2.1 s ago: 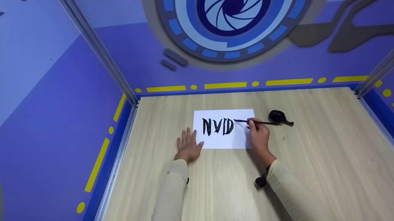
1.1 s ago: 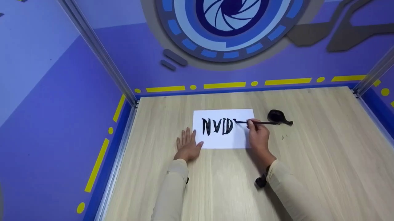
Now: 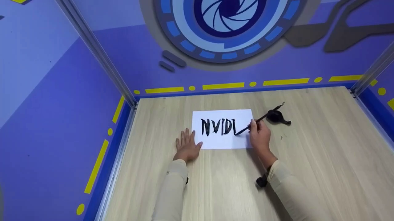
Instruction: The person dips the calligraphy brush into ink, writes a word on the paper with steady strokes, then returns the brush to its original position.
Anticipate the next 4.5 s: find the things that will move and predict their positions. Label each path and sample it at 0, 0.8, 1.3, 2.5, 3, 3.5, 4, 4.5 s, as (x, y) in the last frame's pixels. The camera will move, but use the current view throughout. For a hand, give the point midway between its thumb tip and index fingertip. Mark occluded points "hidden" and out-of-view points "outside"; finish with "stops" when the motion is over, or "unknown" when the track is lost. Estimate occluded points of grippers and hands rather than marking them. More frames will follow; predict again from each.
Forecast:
dark calligraphy brush: (257, 121) (263, 121) (264, 121) (267, 122) (267, 123) (267, 124) (265, 124) (262, 124)
right hand: (253, 124) (258, 123) (260, 124) (262, 123) (263, 123) (262, 123) (261, 122) (258, 124)

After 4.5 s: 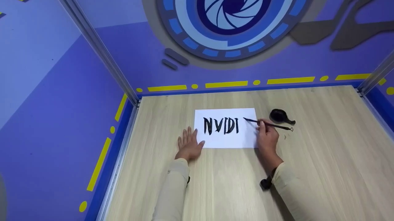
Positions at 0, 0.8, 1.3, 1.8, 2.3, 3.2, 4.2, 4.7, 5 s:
dark calligraphy brush: (266, 123) (268, 123) (275, 121) (275, 122) (275, 123) (276, 123) (274, 121) (264, 121) (259, 123)
right hand: (262, 123) (262, 126) (269, 123) (270, 123) (269, 123) (269, 123) (268, 121) (259, 122) (255, 124)

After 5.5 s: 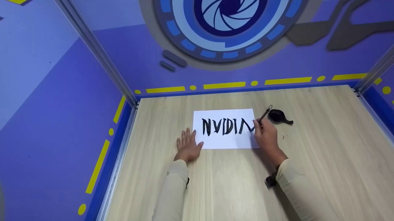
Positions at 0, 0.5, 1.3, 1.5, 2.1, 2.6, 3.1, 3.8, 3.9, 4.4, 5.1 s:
dark calligraphy brush: (260, 120) (268, 118) (272, 122) (271, 122) (269, 124) (267, 127) (265, 128) (265, 128) (265, 128) (264, 132) (279, 124)
right hand: (257, 125) (264, 124) (266, 125) (265, 125) (263, 126) (261, 128) (259, 128) (261, 129) (261, 129) (258, 131) (271, 121)

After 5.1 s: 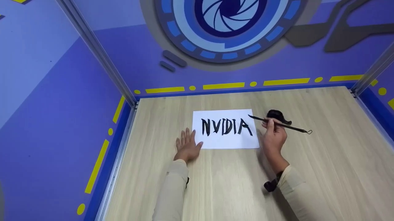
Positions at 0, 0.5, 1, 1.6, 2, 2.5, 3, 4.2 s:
dark calligraphy brush: (278, 124) (285, 124) (298, 121) (303, 120) (300, 117) (297, 118) (296, 118) (289, 115)
right hand: (270, 121) (277, 122) (292, 122) (302, 121) (300, 120) (297, 119) (295, 117) (291, 116)

